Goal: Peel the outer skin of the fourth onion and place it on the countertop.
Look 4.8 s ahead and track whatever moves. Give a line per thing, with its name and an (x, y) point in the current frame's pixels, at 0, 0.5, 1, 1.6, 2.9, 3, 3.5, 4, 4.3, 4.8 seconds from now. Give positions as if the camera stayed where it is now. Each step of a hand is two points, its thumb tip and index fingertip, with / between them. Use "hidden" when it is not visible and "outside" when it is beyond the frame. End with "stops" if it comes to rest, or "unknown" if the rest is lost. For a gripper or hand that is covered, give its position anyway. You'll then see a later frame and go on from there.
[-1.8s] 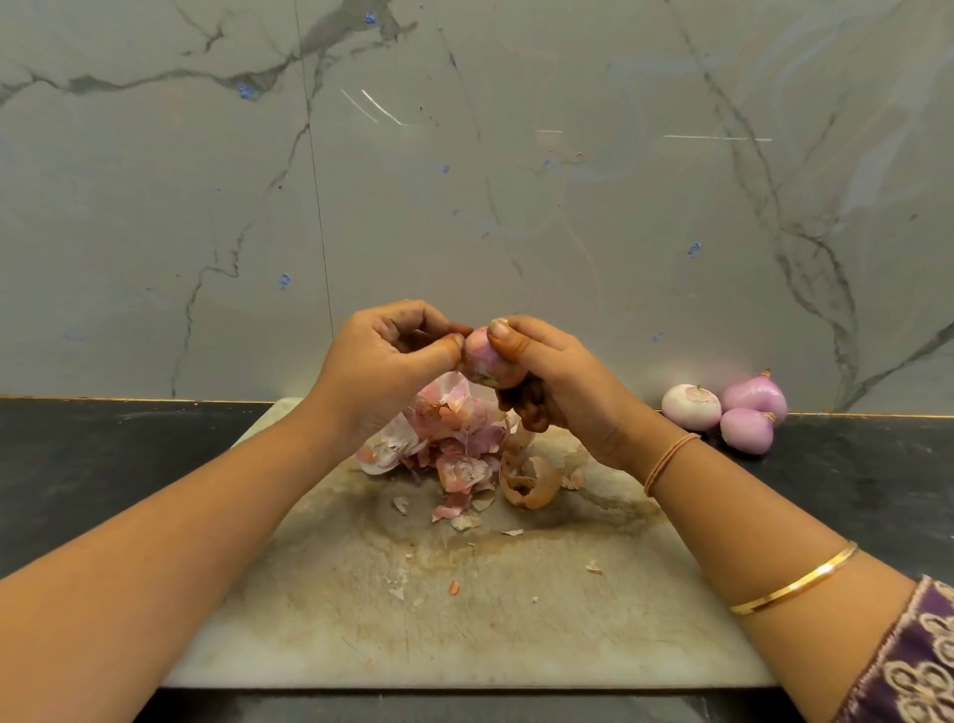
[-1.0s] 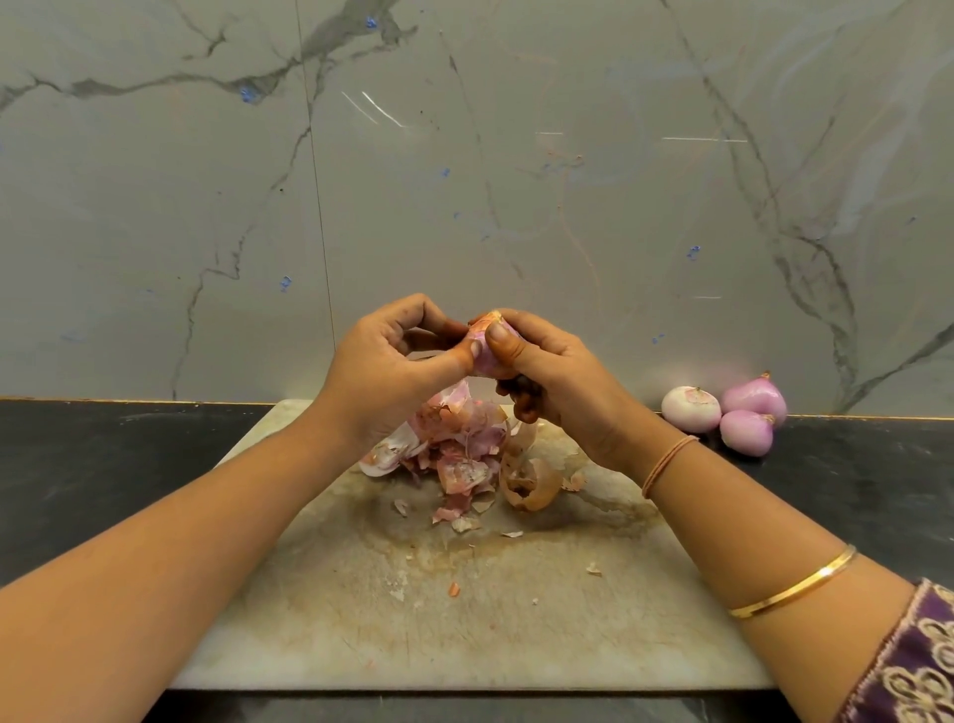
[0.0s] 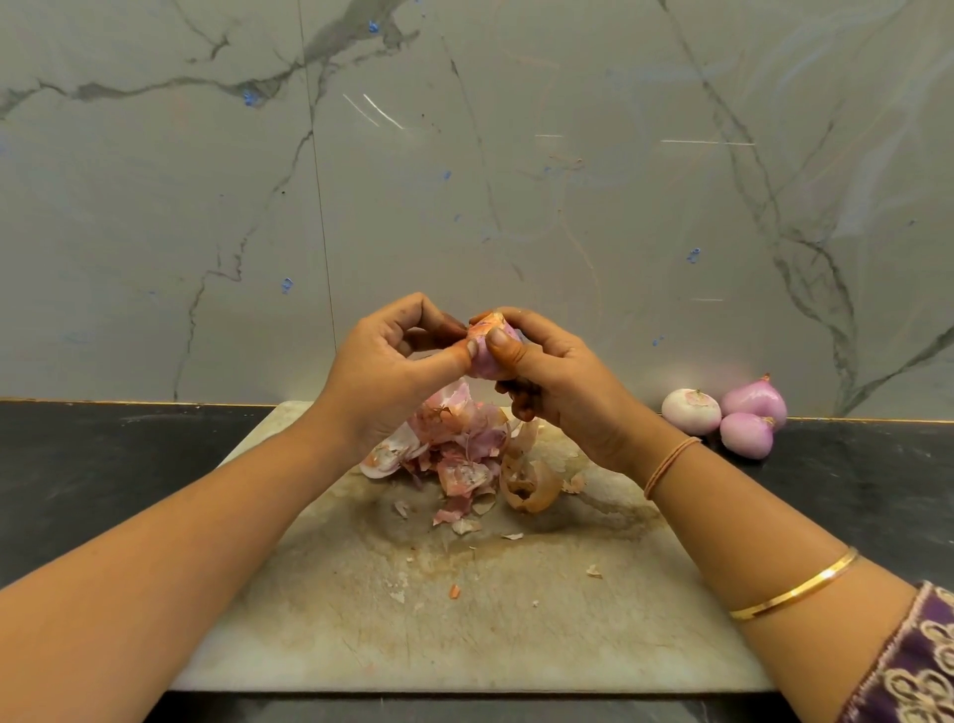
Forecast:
left hand: (485, 343)/(469, 338) (479, 345)/(466, 340) (474, 341)/(476, 308) (487, 339)/(474, 316) (474, 349)/(482, 335) (473, 352)/(483, 334) (437, 329)/(467, 317) (467, 345)/(458, 348) (458, 344)/(450, 347) (448, 334)/(441, 338)
right hand: (484, 331)/(463, 324) (478, 340)/(462, 324) (484, 345)/(464, 322) (483, 363)/(476, 307) (447, 370)/(490, 344) (447, 373)/(491, 348) (452, 354)/(492, 328) (475, 340)/(495, 300) (470, 342)/(484, 305) (504, 327)/(487, 316)

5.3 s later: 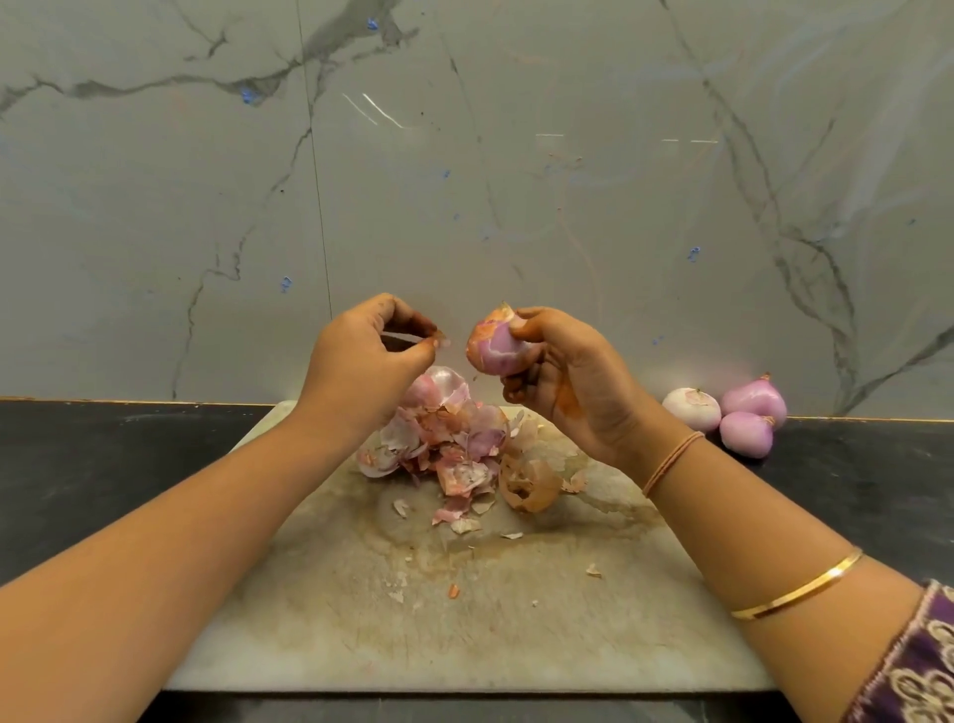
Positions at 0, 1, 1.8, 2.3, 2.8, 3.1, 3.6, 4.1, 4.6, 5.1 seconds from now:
left hand: (441, 334)/(437, 330) (470, 337)/(471, 339) (471, 332)/(472, 327) (462, 345)/(468, 339) (446, 340)/(441, 346) (437, 341)/(437, 345) (443, 346)/(463, 332) (467, 349)/(477, 349) (447, 338)/(468, 316) (476, 347)/(483, 326)
right hand: (510, 328)/(491, 329) (480, 337)/(484, 323) (481, 334)/(490, 317) (474, 342)/(490, 315) (480, 341)/(479, 328) (504, 337)/(485, 335) (520, 333)/(481, 329) (486, 343)/(471, 333) (495, 335)/(482, 324) (479, 362)/(477, 329)

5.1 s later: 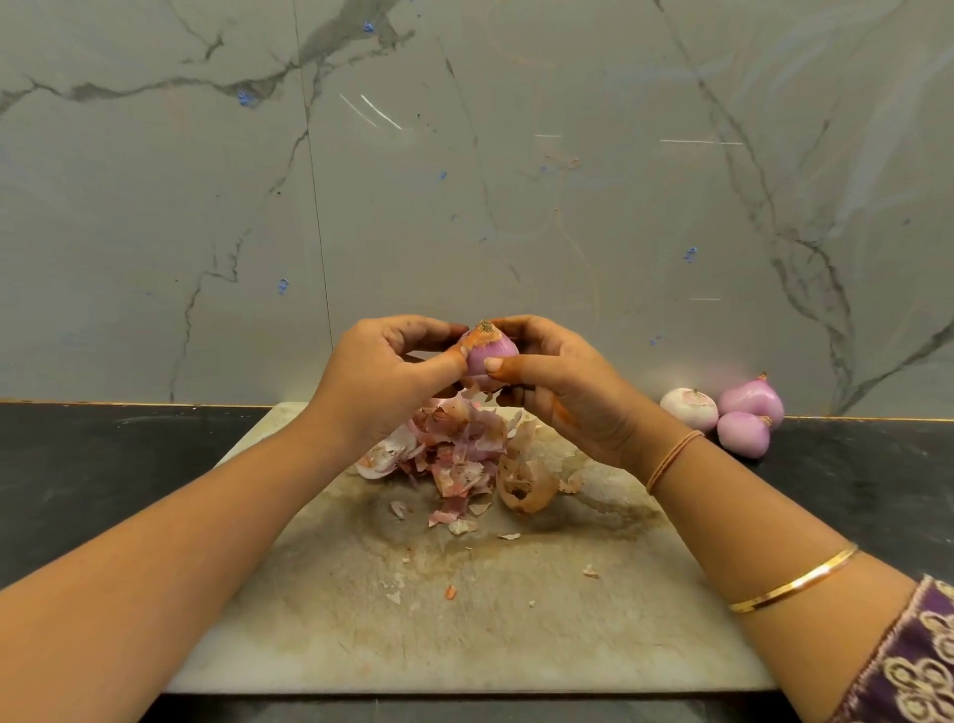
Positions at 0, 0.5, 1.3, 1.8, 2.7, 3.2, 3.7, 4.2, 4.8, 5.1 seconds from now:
small red onion: (487, 356) (487, 362) (483, 364) (485, 366) (495, 359) (492, 353) (503, 351) (503, 352) (505, 363) (524, 340)
left hand: (473, 348)/(480, 327) (477, 344)/(475, 339) (454, 345)/(468, 346) (473, 356)/(478, 347) (472, 348)/(474, 341) (465, 337)/(468, 336) (434, 339)/(441, 333) (489, 367)/(494, 334) (485, 368)/(497, 357) (483, 377)/(487, 370)
right hand: (476, 363)/(474, 330) (475, 367)/(469, 337) (475, 370)/(466, 338) (471, 377)/(470, 342) (478, 351)/(473, 320) (486, 344)/(477, 330) (510, 337)/(487, 350) (506, 323)/(478, 354) (497, 329)/(479, 367) (530, 308)/(495, 339)

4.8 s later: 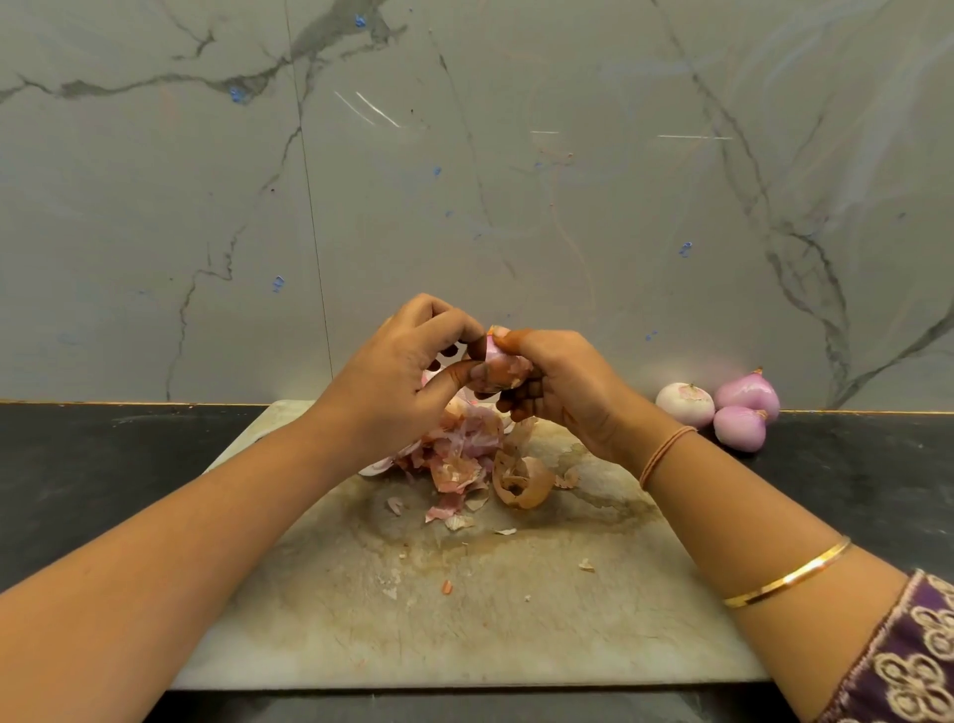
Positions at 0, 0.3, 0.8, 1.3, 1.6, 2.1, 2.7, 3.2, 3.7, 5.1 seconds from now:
small red onion: (501, 359) (520, 336) (505, 345) (501, 348) (505, 347) (503, 355) (521, 334) (503, 342) (509, 345) (502, 350)
left hand: (480, 364)/(493, 353) (479, 374)/(483, 366) (487, 367)/(484, 337) (480, 365)/(493, 332) (473, 365)/(489, 339) (473, 358)/(486, 349) (457, 350)/(454, 351) (479, 351)/(474, 359) (494, 371)/(490, 318) (486, 344)/(469, 353)
right hand: (492, 325)/(475, 364) (525, 304)/(490, 336) (505, 328)/(474, 345) (502, 323)/(470, 345) (503, 321)/(471, 342) (498, 330)/(471, 353) (530, 314)/(487, 334) (500, 323)/(478, 333) (513, 322)/(481, 345) (502, 342)/(489, 329)

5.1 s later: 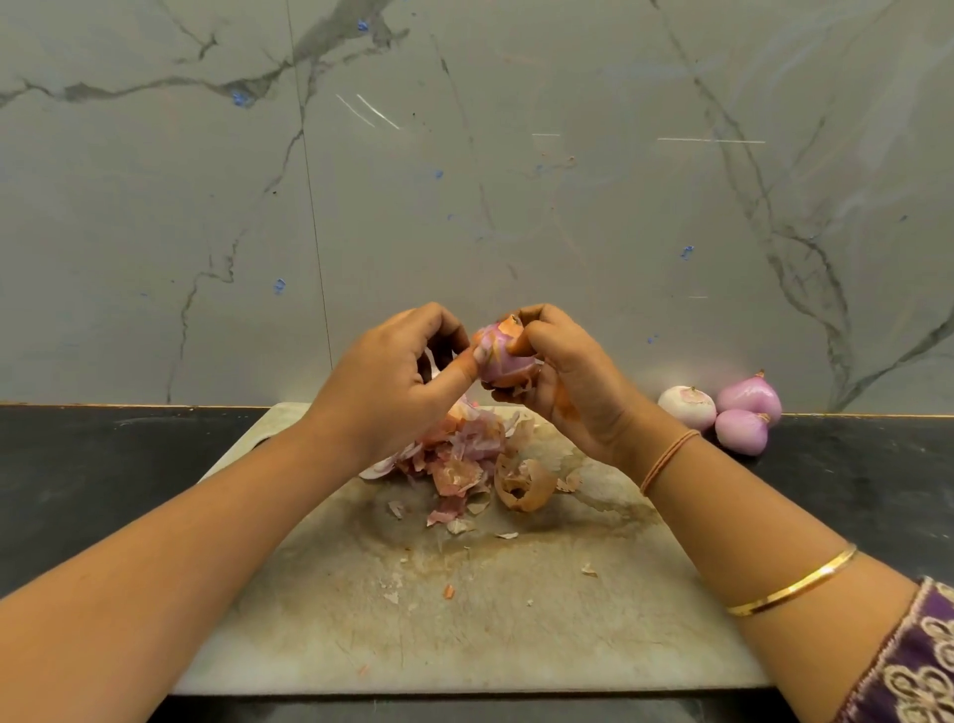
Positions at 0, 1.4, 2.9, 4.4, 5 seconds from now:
left hand: (488, 347)/(471, 356) (493, 375)/(503, 328) (486, 351)/(462, 343) (485, 378)/(501, 333) (490, 377)/(494, 350)
right hand: (504, 345)/(490, 332) (518, 330)/(494, 346) (500, 327)/(471, 328) (512, 311)/(482, 361) (513, 309)/(481, 369)

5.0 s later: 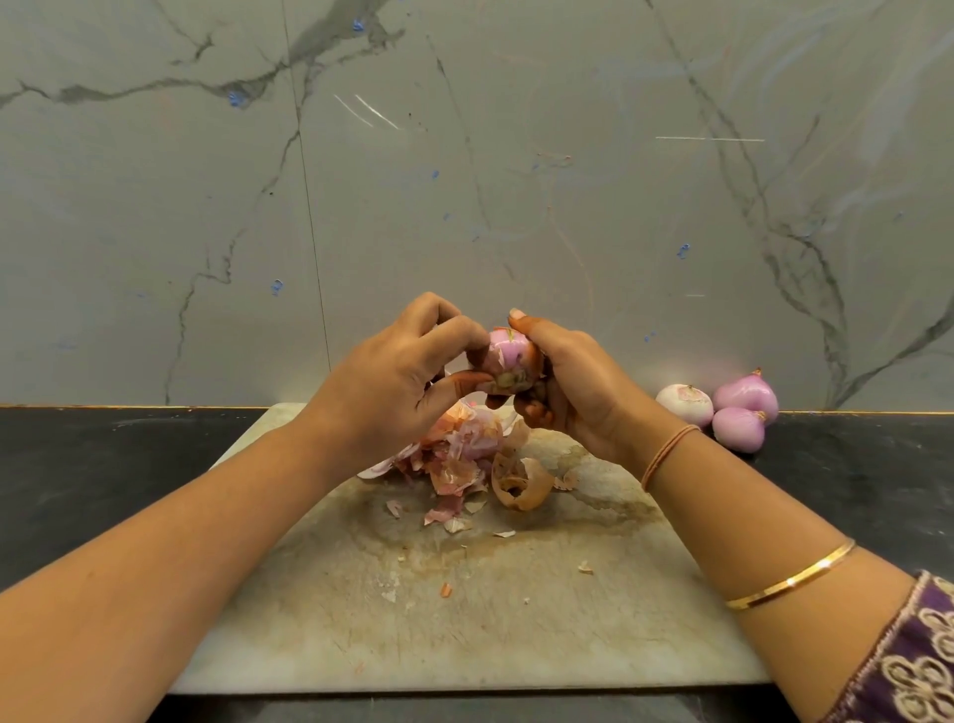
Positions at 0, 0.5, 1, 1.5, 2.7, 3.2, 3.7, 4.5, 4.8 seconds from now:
left hand: (487, 376)/(491, 349) (487, 358)/(466, 348) (462, 339)/(451, 348) (482, 377)/(501, 333) (482, 356)/(464, 355) (464, 346)/(455, 345) (481, 362)/(469, 362) (485, 386)/(498, 349) (485, 384)/(496, 346)
right hand: (510, 308)/(479, 368) (508, 321)/(478, 343) (510, 321)/(485, 343) (507, 324)/(487, 351) (503, 328)/(483, 347) (508, 322)/(494, 344) (499, 325)/(484, 350) (503, 330)/(493, 358) (507, 327)/(483, 362)

